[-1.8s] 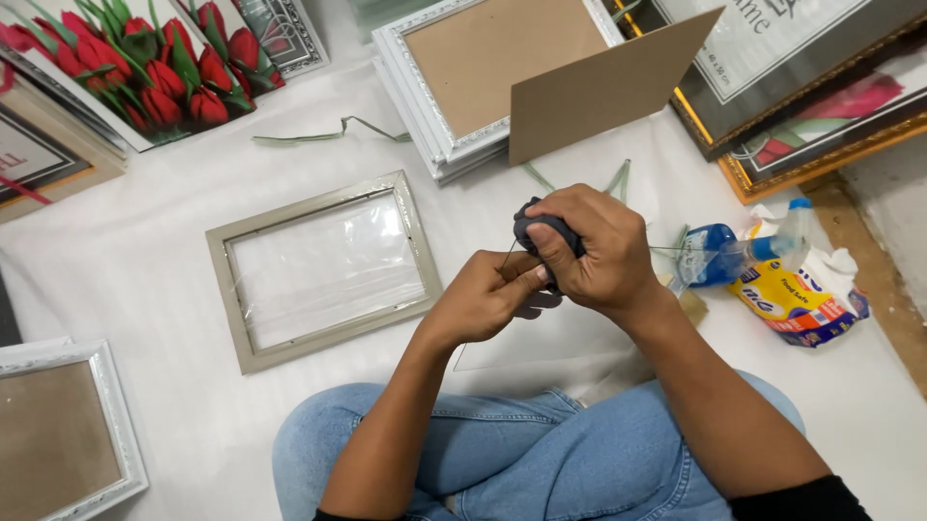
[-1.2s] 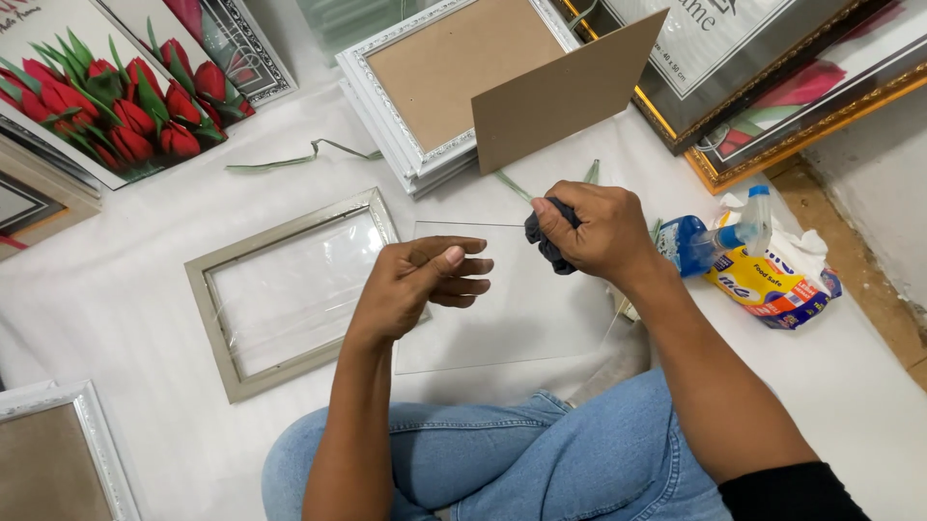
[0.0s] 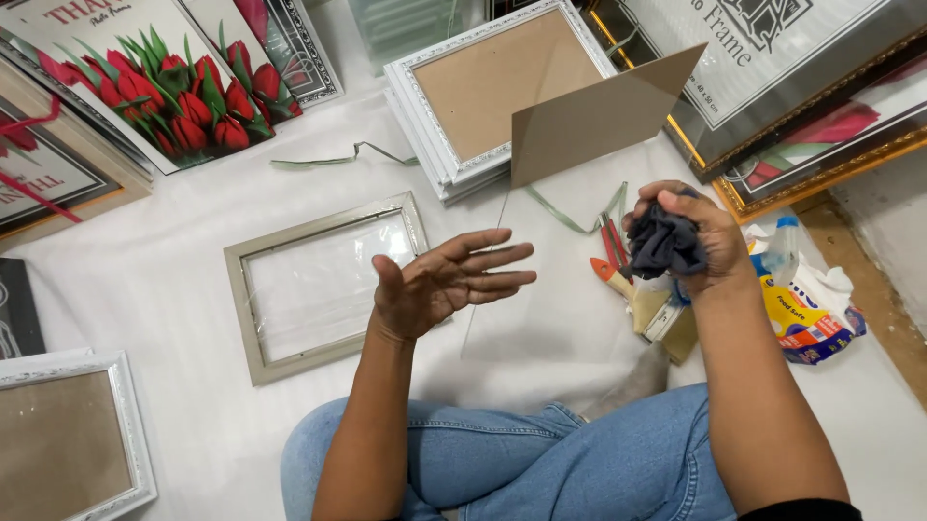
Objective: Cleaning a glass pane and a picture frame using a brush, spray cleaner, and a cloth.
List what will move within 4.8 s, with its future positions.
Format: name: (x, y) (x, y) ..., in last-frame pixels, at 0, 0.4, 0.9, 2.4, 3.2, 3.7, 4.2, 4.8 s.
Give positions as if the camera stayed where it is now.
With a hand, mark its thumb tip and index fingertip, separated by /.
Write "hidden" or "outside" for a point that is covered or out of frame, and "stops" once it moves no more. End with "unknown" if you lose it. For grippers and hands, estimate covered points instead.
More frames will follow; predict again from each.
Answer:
clear glass pane: (579, 239) (556, 265) (567, 301) (555, 300) (545, 303) (489, 252) (522, 188) (528, 206)
dark gray cloth: (665, 242) (634, 237) (580, 193) (627, 206) (606, 235) (636, 344) (614, 226) (734, 175)
left hand: (366, 263)/(506, 232) (470, 229)/(494, 214) (519, 247)/(537, 229) (470, 223)/(500, 217) (456, 217)/(486, 212) (361, 195)/(387, 180) (370, 225)/(415, 167) (440, 205)/(467, 188)
right hand: (674, 196)/(649, 190) (626, 194)/(629, 173) (602, 188)/(621, 190) (640, 173)/(634, 163) (613, 199)/(619, 204) (631, 333)/(623, 322) (646, 197)/(631, 194) (750, 151)/(745, 157)

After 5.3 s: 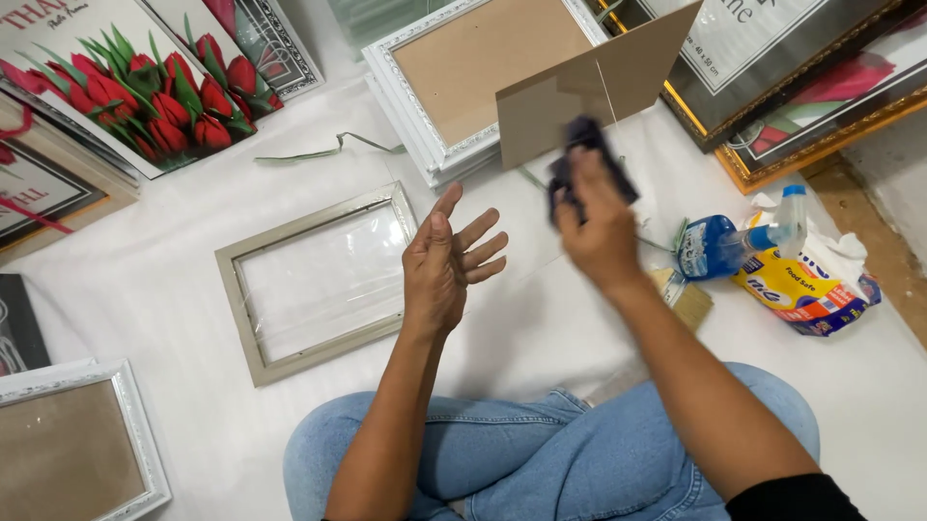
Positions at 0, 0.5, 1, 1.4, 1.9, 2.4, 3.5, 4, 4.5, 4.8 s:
clear glass pane: (507, 195) (523, 207) (524, 217) (509, 211) (466, 187) (465, 245) (541, 251) (537, 243) (488, 217) (526, 230)
dark gray cloth: (587, 169) (610, 157) (628, 151) (617, 221) (617, 207) (611, 198) (493, 215) (555, 171) (573, 189) (491, 211)
left hand: (432, 213)/(455, 189) (445, 216)/(468, 193) (443, 222)/(468, 203) (362, 222)/(416, 211) (256, 210)/(362, 230) (327, 253)/(380, 192) (450, 237)/(470, 209) (464, 234)/(487, 203) (397, 217)/(423, 185) (444, 234)/(463, 209)
right hand: (564, 196)/(569, 160) (592, 177)/(604, 143) (612, 170)/(624, 136) (634, 216)/(621, 183) (608, 222)/(606, 192) (655, 255)/(596, 225) (488, 257)/(478, 217) (535, 206)/(542, 163) (555, 216)/(563, 179) (484, 260)/(476, 215)

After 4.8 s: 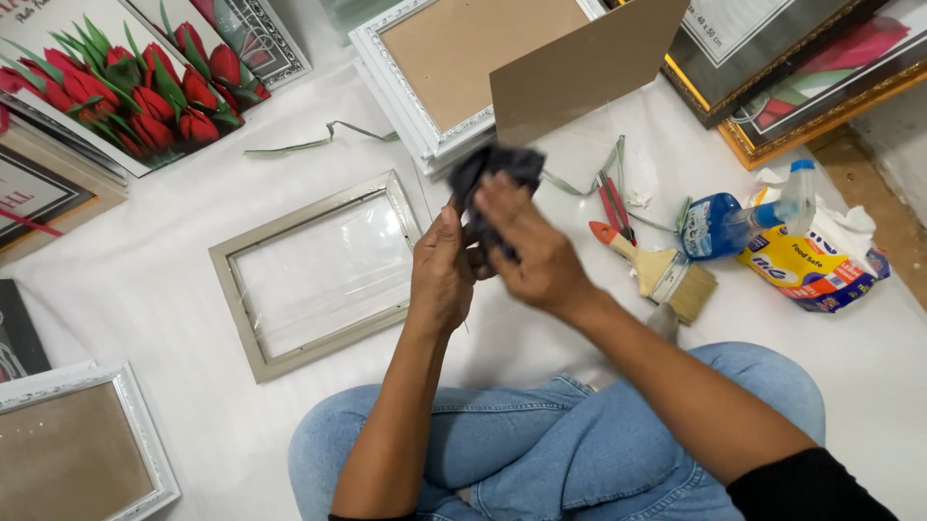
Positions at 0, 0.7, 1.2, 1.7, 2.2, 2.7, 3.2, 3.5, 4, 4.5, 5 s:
clear glass pane: (529, 210) (513, 213) (526, 228) (555, 244) (471, 191) (489, 202) (569, 248) (538, 241) (541, 259) (540, 233) (543, 223)
dark gray cloth: (492, 191) (480, 217) (486, 214) (518, 164) (656, 209) (606, 263) stops
blue spray bottle: (736, 223) (736, 223) (736, 223) (736, 223) (736, 223) (736, 223) (768, 237) (784, 289) (648, 348) (688, 328) (767, 202)
left hand: (443, 215)/(464, 189) (422, 200)/(453, 172) (424, 213)/(463, 199) (465, 220)/(504, 213) (317, 193)/(379, 162) (328, 193)/(385, 161) (414, 246)/(456, 217) (411, 251)/(453, 216) (423, 239)/(462, 215) (424, 236)/(463, 214) (411, 239)/(448, 208)
right hand: (485, 242)/(476, 195) (453, 289)/(454, 234) (466, 281)/(461, 227) (491, 230)/(488, 179) (659, 187)/(663, 188) (832, 152)/(836, 151) (749, 175)/(779, 164) (771, 186)/(766, 176) (597, 268)/(622, 299) (648, 248)/(656, 256) (796, 141)/(794, 137)

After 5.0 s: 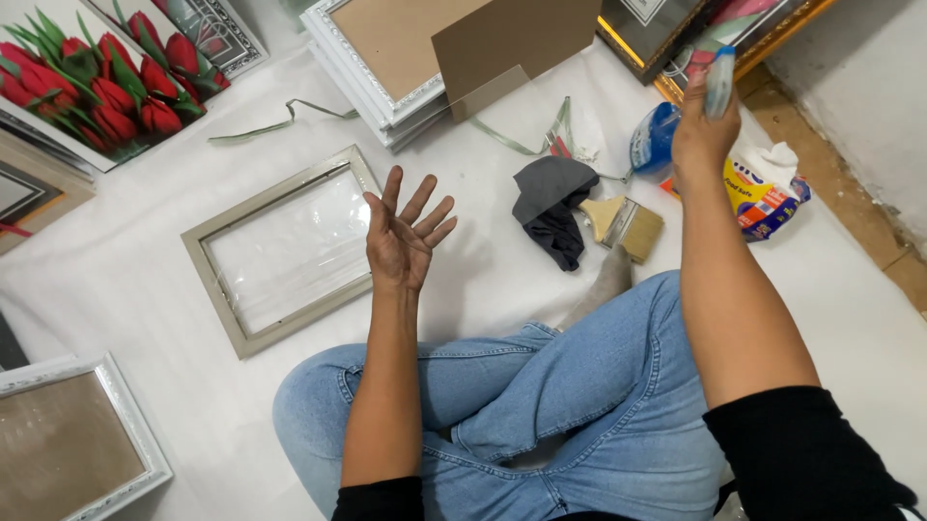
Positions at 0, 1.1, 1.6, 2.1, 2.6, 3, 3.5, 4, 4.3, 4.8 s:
clear glass pane: (485, 174) (526, 218) (519, 209) (513, 194) (475, 156) (492, 158) (557, 206) (623, 300) (706, 306) (747, 356)
dark gray cloth: (555, 205) (555, 205) (555, 205) (555, 205) (547, 211) (641, 183) (785, 218) (701, 299) (695, 374) (802, 384)
blue spray bottle: (674, 127) (665, 146) stops
left hand: (363, 197)/(398, 169) (396, 213)/(433, 189) (392, 215)/(428, 189) (381, 200)/(418, 175) (351, 186)/(384, 162) (359, 193)/(397, 166) (420, 225)/(473, 196) (450, 288)/(517, 257) (529, 273)/(599, 259) (592, 345)/(619, 337)
right hand: (697, 74)/(700, 74) (638, 182)/(624, 178) (646, 166)/(636, 160) (640, 145)/(621, 147) (548, 222)/(548, 182) (672, 172)/(659, 144) (832, 188)/(820, 139) (629, 304)/(622, 255) (566, 362)/(569, 306) (659, 380)/(697, 314)

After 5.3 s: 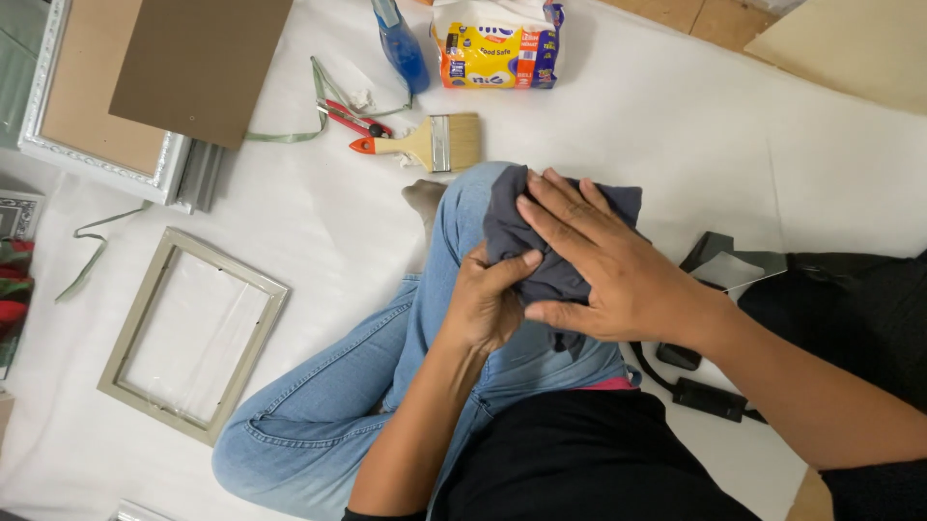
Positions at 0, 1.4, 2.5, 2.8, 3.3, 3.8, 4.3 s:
clear glass pane: (630, 217) (586, 187) (398, 211) (386, 211) (247, 239) (232, 221) (255, 207)
dark gray cloth: (558, 246) (501, 219) (351, 200) (306, 195) (214, 205) (215, 162) (274, 147)
left hand: (530, 261)/(535, 236) (466, 241)/(467, 204) (297, 263)/(348, 194) (274, 276)/(307, 210) (121, 331)/(168, 255) (135, 302)/(181, 243) (152, 288)/(195, 232)
right hand: (529, 313)/(520, 200) (775, 263)/(791, 237) unknown

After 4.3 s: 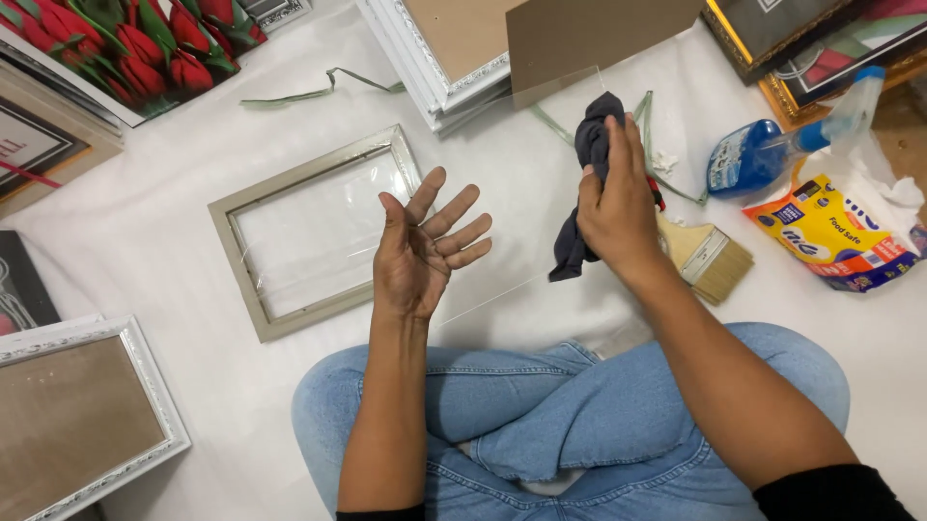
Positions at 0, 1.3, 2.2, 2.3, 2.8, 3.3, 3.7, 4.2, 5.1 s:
clear glass pane: (514, 203) (534, 252) (495, 213) (500, 199) (517, 216) (504, 201) (515, 185) (500, 175) (490, 153)
dark gray cloth: (594, 181) (619, 154) (472, 221) (489, 188) (611, 151) (603, 170) (624, 157) (684, 146) (645, 172)
left hand: (378, 199)/(440, 175) (461, 244)/(497, 213) (400, 209)/(431, 178) (399, 210)/(435, 178) (370, 209)/(421, 182) (367, 198)/(410, 171) (384, 192)/(408, 175) (352, 194)/(387, 193) (295, 185)/(352, 205)
right hand: (581, 177)/(594, 121) (623, 111)/(632, 83) (447, 267)/(437, 212) (465, 231)/(459, 176) (617, 108)/(619, 105) (606, 135)/(603, 128) (623, 122)/(634, 115) (716, 97)/(670, 90) (636, 167)/(644, 97)

